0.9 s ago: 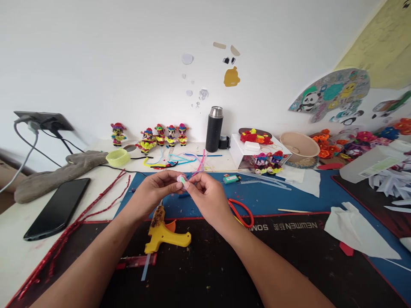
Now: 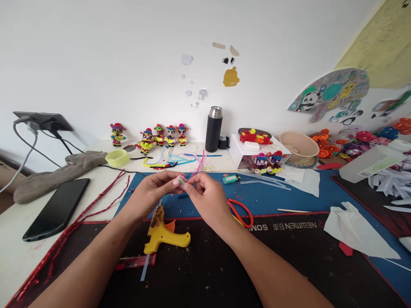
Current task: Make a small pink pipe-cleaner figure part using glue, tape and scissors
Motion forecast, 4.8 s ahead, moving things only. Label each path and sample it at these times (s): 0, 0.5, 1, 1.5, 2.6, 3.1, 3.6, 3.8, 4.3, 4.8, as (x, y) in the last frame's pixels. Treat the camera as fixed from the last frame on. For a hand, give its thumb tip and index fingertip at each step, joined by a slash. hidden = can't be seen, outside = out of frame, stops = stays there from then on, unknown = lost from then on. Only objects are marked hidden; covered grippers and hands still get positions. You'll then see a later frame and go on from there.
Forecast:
pink and mint-green pipe-cleaner piece: (181, 181) (180, 181) (179, 179) (181, 179) (178, 177) (167, 168) (167, 172) (169, 173) (174, 178) (180, 183)
short blue pipe-cleaner piece: (182, 196) (182, 196) (182, 196) (182, 196) (182, 196) (182, 196) (183, 192) (183, 191) (183, 188) (183, 182)
left hand: (183, 179)/(185, 177) (178, 174)/(181, 173) (176, 172)/(178, 171) (179, 175)/(181, 173) (184, 180)/(183, 169) (167, 167)/(166, 161) (169, 169)/(172, 163) (171, 170)/(174, 165) (179, 176)/(176, 169) (184, 181)/(183, 175)
right hand: (183, 183)/(188, 188) (188, 178)/(191, 183) (179, 183)/(184, 181) (181, 182)/(184, 182) (182, 181)/(186, 187) (187, 184)/(186, 188) (185, 195)/(185, 193) (185, 196)/(185, 195) (186, 183)/(189, 187) (186, 181)/(189, 184)

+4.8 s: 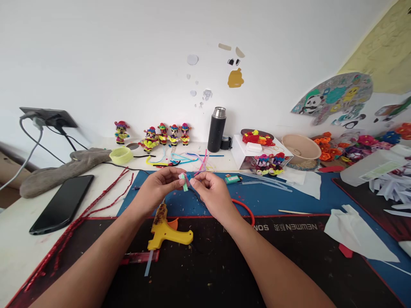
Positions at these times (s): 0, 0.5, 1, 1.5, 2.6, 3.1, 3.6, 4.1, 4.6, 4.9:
right hand: (189, 180)/(192, 183) (189, 180)/(193, 185) (190, 181)/(192, 186) (189, 180)/(191, 182) (185, 186)/(185, 175) (187, 180)/(187, 174) (183, 181)/(182, 185) (181, 184)/(183, 189) (183, 185)/(184, 184) (183, 185)/(184, 184)

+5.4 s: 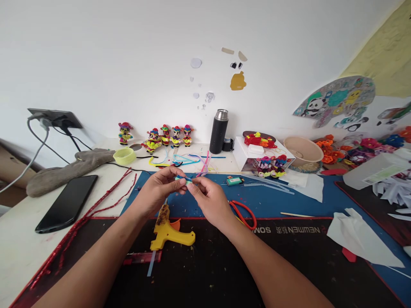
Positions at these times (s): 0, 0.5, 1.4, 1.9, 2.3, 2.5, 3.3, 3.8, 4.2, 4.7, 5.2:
left hand: (189, 180)/(184, 176) (188, 180)/(185, 177) (191, 184)/(186, 184) (193, 184)/(190, 178) (186, 176)/(185, 171) (187, 177)/(186, 171) (192, 182)/(190, 179) (191, 180)/(191, 178) (188, 175)/(189, 180) (187, 177)/(190, 177) (191, 182)/(193, 180)
right hand: (187, 184)/(187, 187) (187, 184)/(187, 187) (188, 182)/(191, 191) (188, 180)/(191, 185) (190, 178)/(192, 182) (191, 179)/(193, 180) (189, 181)/(190, 185) stops

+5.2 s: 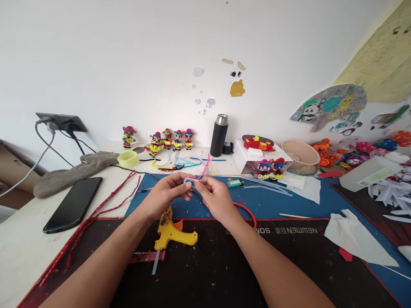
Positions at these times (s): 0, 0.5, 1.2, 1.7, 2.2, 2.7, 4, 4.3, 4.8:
pink and mint-green pipe-cleaner piece: (191, 181) (191, 184) (191, 186) (185, 199) stops
short blue pipe-cleaner piece: (189, 181) hidden hidden (183, 201) (185, 205) stops
yellowish tape roll: (128, 159) (128, 159) (128, 159) (128, 159) (133, 158) (169, 157) (183, 190) (183, 190) (186, 185)
left hand: (194, 183)/(196, 181) (196, 183)/(193, 185) (196, 185)/(192, 188) (159, 156)/(156, 155) (140, 164)/(131, 163) (170, 166)/(163, 164) (182, 180)/(178, 182) (182, 180)/(176, 184) (178, 177)/(182, 171)
right hand: (194, 181)/(195, 189) (192, 183)/(192, 189) (191, 185)/(192, 192) (188, 199)/(191, 200) (187, 199)/(190, 195) (188, 187)/(187, 183) (180, 204)/(184, 177) (180, 205)/(183, 178) (182, 201)/(185, 173)

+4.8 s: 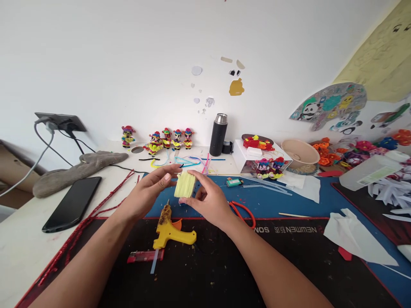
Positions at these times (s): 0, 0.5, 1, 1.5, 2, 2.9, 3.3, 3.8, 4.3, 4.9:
yellowish tape roll: (185, 185) (178, 184) (175, 177) (180, 180) (182, 187) (182, 188) (184, 188) (184, 188) (167, 173) (184, 181)
left hand: (176, 176)/(181, 170) (180, 181)/(177, 173) (181, 178)/(173, 165) (187, 188)/(180, 169) (188, 190)/(185, 175) (189, 190)/(185, 176) (188, 186)/(186, 175) (187, 182)/(185, 175) (160, 162)/(169, 168) (176, 172)/(184, 173)
right hand: (181, 201)/(184, 172) (181, 196)/(186, 172) (192, 181)/(191, 177) (191, 181)/(194, 187) (191, 185)/(195, 196) (192, 185)/(197, 199) (194, 182)/(199, 197) (195, 181)/(201, 195) (205, 173)/(210, 187) (191, 183)/(192, 183)

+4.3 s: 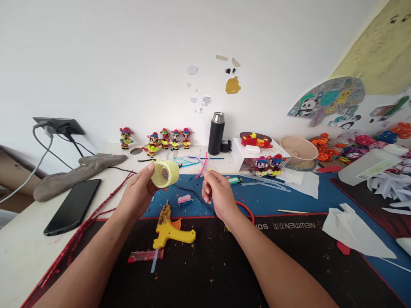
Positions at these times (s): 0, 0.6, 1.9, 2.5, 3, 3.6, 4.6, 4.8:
yellowish tape roll: (164, 174) (180, 181) (186, 183) (190, 184) (188, 185) (186, 189) (190, 184) (191, 185)
left hand: (157, 163)/(167, 168) (174, 172)/(182, 173) (184, 184)/(185, 175) (183, 186)/(188, 175) (178, 179)/(180, 178) (176, 179)/(174, 184) (179, 179)/(177, 183) (180, 181)/(179, 187)
right hand: (202, 172)/(207, 186) (188, 182)/(190, 183) (191, 177)/(190, 176) (190, 179)/(192, 174) (191, 179)/(190, 175) (190, 179)/(188, 178) (182, 186)/(188, 173) (182, 186)/(188, 174)

